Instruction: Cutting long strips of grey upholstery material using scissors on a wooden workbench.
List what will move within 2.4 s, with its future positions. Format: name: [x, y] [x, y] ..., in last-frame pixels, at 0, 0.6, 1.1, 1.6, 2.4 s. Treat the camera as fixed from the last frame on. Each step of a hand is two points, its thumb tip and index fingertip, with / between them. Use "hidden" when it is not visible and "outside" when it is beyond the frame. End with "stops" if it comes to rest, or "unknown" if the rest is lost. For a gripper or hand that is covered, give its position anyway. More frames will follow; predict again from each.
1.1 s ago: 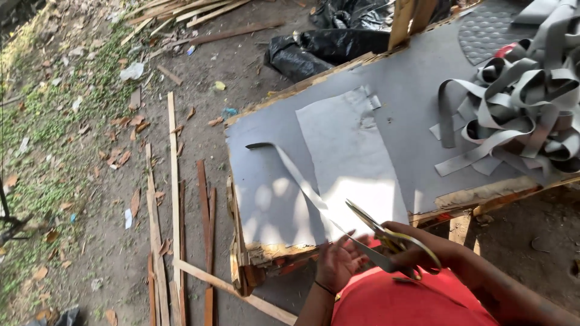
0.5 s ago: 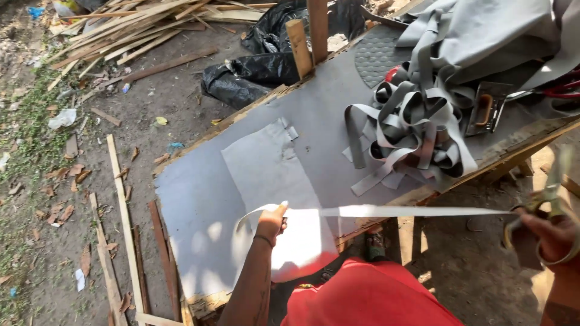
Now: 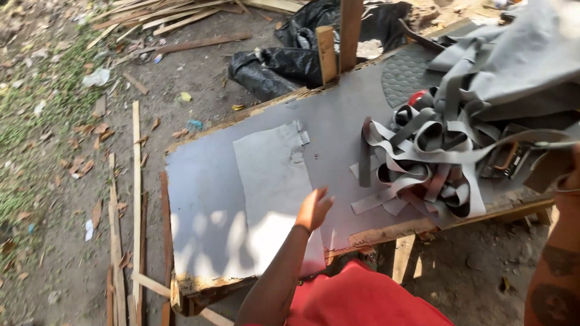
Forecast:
scissors with yellow handles: [480, 236] [418, 206] [366, 257] [339, 256] outside
light grey rectangular upholstery sheet: [276, 195] [258, 175] [258, 175] [264, 177] [269, 199]
left hand: [332, 198]/[327, 187] [282, 201]/[267, 186] [268, 165]/[255, 151] [295, 219]/[286, 191] [271, 276]/[272, 272]
right hand: [571, 144]/[573, 160] [405, 208]/[417, 197] [350, 266]/[367, 255] [331, 268]/[337, 254] outside

